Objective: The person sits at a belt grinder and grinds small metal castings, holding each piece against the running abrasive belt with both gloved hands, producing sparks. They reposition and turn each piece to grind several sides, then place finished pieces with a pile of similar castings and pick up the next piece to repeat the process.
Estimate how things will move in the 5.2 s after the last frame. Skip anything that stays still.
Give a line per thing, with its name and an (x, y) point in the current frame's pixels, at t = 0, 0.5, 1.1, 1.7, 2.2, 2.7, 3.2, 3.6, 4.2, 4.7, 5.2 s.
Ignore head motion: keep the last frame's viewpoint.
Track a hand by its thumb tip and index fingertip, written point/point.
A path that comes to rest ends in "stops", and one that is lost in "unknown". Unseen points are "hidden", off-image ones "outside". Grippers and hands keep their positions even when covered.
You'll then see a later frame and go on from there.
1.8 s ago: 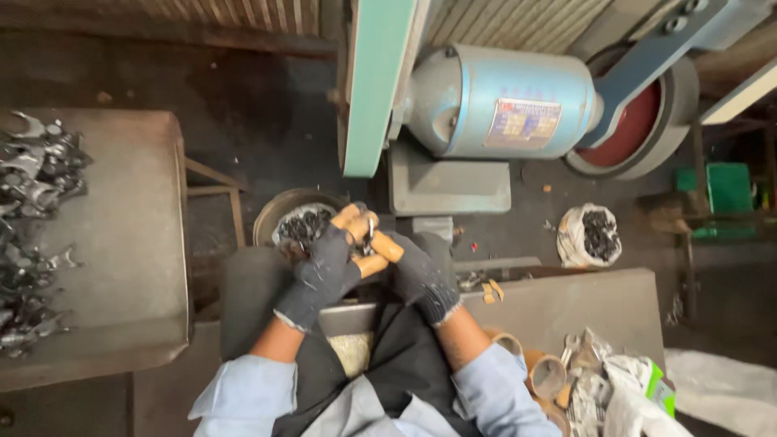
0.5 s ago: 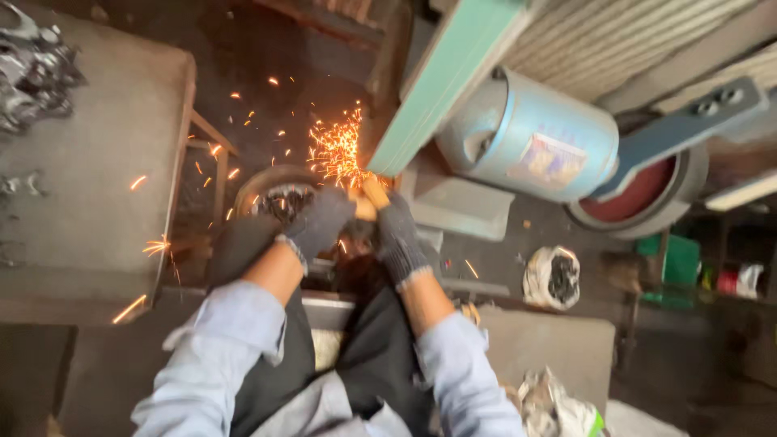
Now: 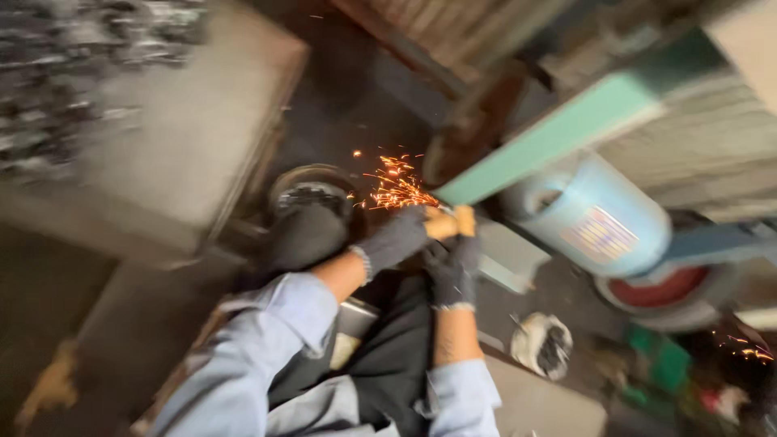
small forked metal casting: hidden hidden (417, 214) (424, 210) (427, 227) (415, 201) (423, 208) (408, 194) (422, 235) (419, 218) (423, 246)
left hand: (441, 232)/(447, 228) (172, 129)/(171, 110) (394, 234)/(388, 221) (403, 221)/(411, 215) (413, 246)/(416, 225) (404, 216)/(408, 207) (422, 223)/(419, 213) (399, 207)/(408, 194) (403, 251)/(417, 222) (418, 216)/(427, 218) (399, 270)/(414, 221)
right hand: (457, 209)/(445, 208) (348, 276)/(354, 253) (419, 226)/(405, 216) (432, 218)/(427, 213) (439, 235)/(445, 218) (422, 207)/(417, 208) (433, 219)/(417, 207) (415, 203)/(409, 200) (420, 241)/(425, 227) (397, 230)/(399, 214) (410, 262)/(413, 238)

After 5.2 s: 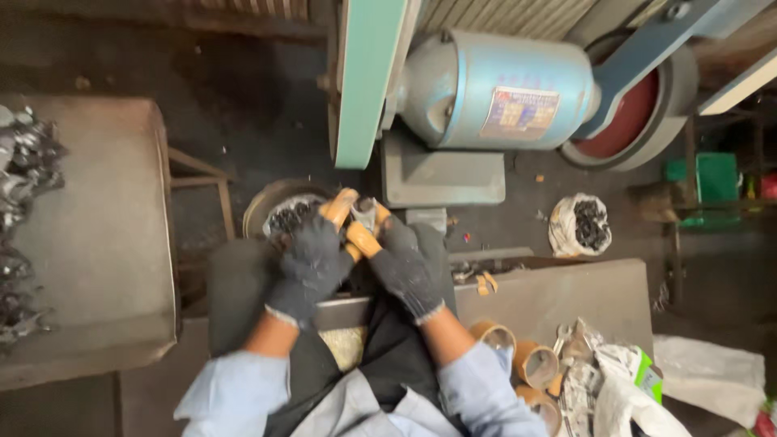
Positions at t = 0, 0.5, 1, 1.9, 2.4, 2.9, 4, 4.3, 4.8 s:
small forked metal casting: (364, 212) (351, 181) (359, 198) (368, 166) hidden hidden hidden hidden hidden
small forked metal casting: hidden hidden hidden hidden hidden (327, 242) (339, 177) (346, 179) (372, 174)
left hand: (358, 245)/(345, 195) (356, 185)/(364, 187) (371, 238)/(372, 200) (376, 175)/(388, 177) (15, 246)/(3, 240) (323, 268)/(306, 242) (339, 203)/(333, 193) (337, 194)/(345, 182) (366, 190)/(369, 178)
right hand: (356, 235)/(351, 211) (342, 215)/(343, 212) (352, 229)/(348, 209) (389, 155)/(375, 164) (321, 267)/(324, 247) (342, 257)/(332, 235) (350, 177)/(329, 179) (358, 184)/(347, 185) (383, 178)/(377, 169)

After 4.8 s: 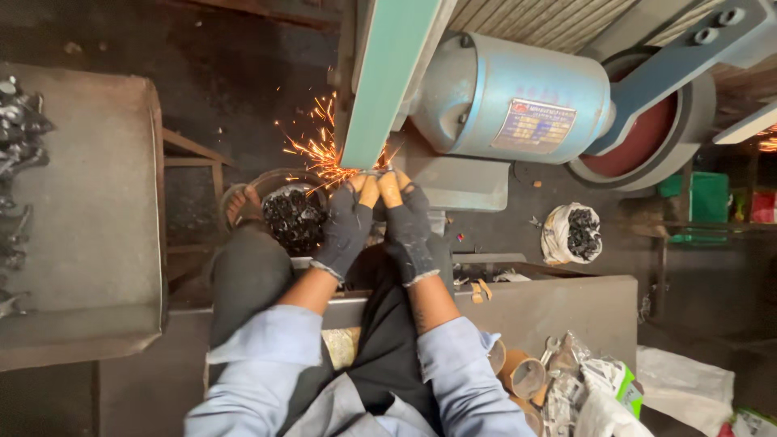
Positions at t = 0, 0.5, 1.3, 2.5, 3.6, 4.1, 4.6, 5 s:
small forked metal casting: (375, 174) (343, 170) (356, 183) (371, 271) (356, 178) (362, 238) (356, 177) (355, 198)
left hand: (368, 190)/(372, 178) (333, 206)/(334, 190) (352, 195)/(352, 179) (337, 255)/(369, 253) (355, 194)/(363, 190) (379, 263)/(366, 213) (356, 186)/(364, 190) (359, 216)/(364, 194)
right hand: (386, 179)/(380, 169) (353, 185)/(354, 176) (363, 186)/(358, 176) (355, 308)/(373, 265) (344, 186)/(341, 182) (369, 260)/(366, 237) (348, 198)/(347, 187) (355, 217)/(350, 201)

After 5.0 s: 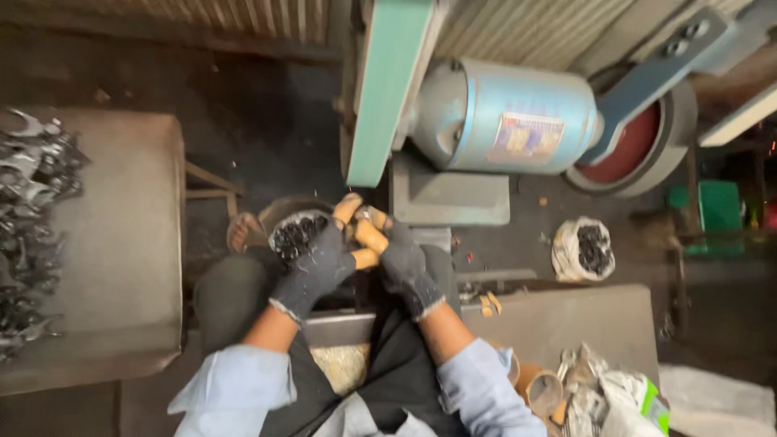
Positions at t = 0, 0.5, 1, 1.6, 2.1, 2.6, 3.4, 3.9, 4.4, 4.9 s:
small forked metal casting: (362, 216) (384, 203) (380, 196) hidden hidden hidden hidden hidden hidden hidden
small forked metal casting: hidden hidden hidden hidden (360, 226) (359, 195) (381, 219) (357, 189) (362, 197) (356, 189)
left hand: (366, 232)/(370, 212) (374, 229)/(376, 235) (300, 221)/(293, 195) (140, 250)/(125, 233) (347, 242)/(344, 239) (348, 207)/(351, 197) (366, 245)/(363, 228) (356, 219)/(353, 210) (365, 208)/(358, 197) (355, 198)/(355, 194)
right hand: (362, 234)/(357, 219) (385, 198)/(371, 199) (394, 204)/(391, 188) (304, 321)/(304, 289) (365, 236)/(348, 241) (368, 207)/(365, 210) (379, 228)/(394, 202) (362, 194)/(365, 195) (369, 205)/(357, 197) (365, 196)/(365, 194)

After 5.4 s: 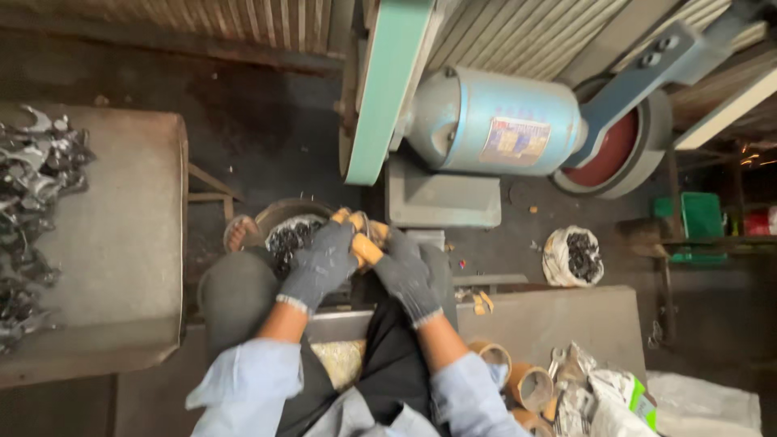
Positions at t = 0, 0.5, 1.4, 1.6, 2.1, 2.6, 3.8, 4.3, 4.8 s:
small forked metal casting: (364, 226) (358, 196) (359, 202) (359, 202) (357, 195) (383, 185) hidden hidden hidden
small forked metal casting: hidden hidden hidden hidden hidden hidden (360, 237) (346, 197) (363, 193)
left hand: (364, 248)/(364, 213) (358, 207)/(370, 201) (363, 207)/(367, 213) (363, 222)/(366, 212) (347, 225)/(342, 213) (379, 208)/(387, 201) (340, 249)/(338, 233) (346, 216)/(346, 200) (359, 209)/(358, 197)
right hand: (364, 243)/(374, 221) (351, 212)/(349, 205) (350, 216)/(344, 204) (354, 224)/(356, 209) (359, 206)/(355, 199) (398, 177)/(390, 189) (359, 255)/(364, 226) (352, 201)/(342, 200) (374, 197)/(372, 194)

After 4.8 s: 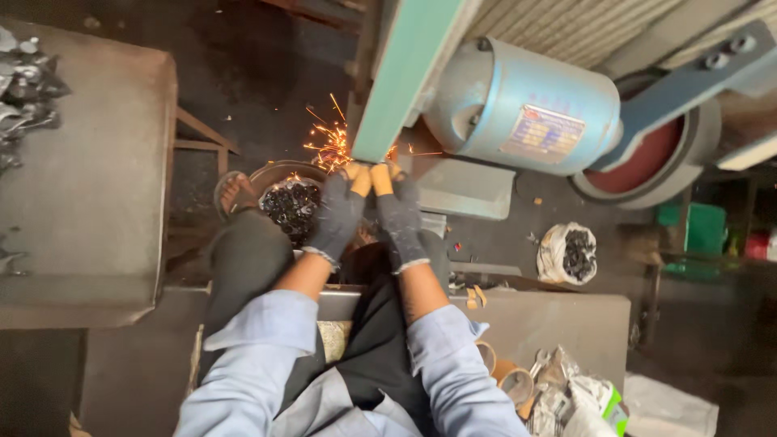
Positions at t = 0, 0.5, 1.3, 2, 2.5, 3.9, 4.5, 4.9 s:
small forked metal casting: (369, 165) (376, 189) (363, 169) (381, 170) (373, 198) (359, 173) (358, 168) (390, 169)
left hand: (363, 182)/(363, 169) (357, 210)/(358, 193) (360, 184)/(357, 171) (377, 182)/(371, 176) (374, 221)/(384, 202) (362, 178)/(371, 184) (344, 203)/(343, 191) (380, 188)/(382, 200)
right hand: (381, 172)/(378, 168) (372, 194)/(385, 174) (378, 175)/(352, 169) (392, 177)/(383, 174) (366, 225)/(366, 193) (354, 191)/(352, 179) (362, 176)/(356, 172) (410, 170)/(399, 168)

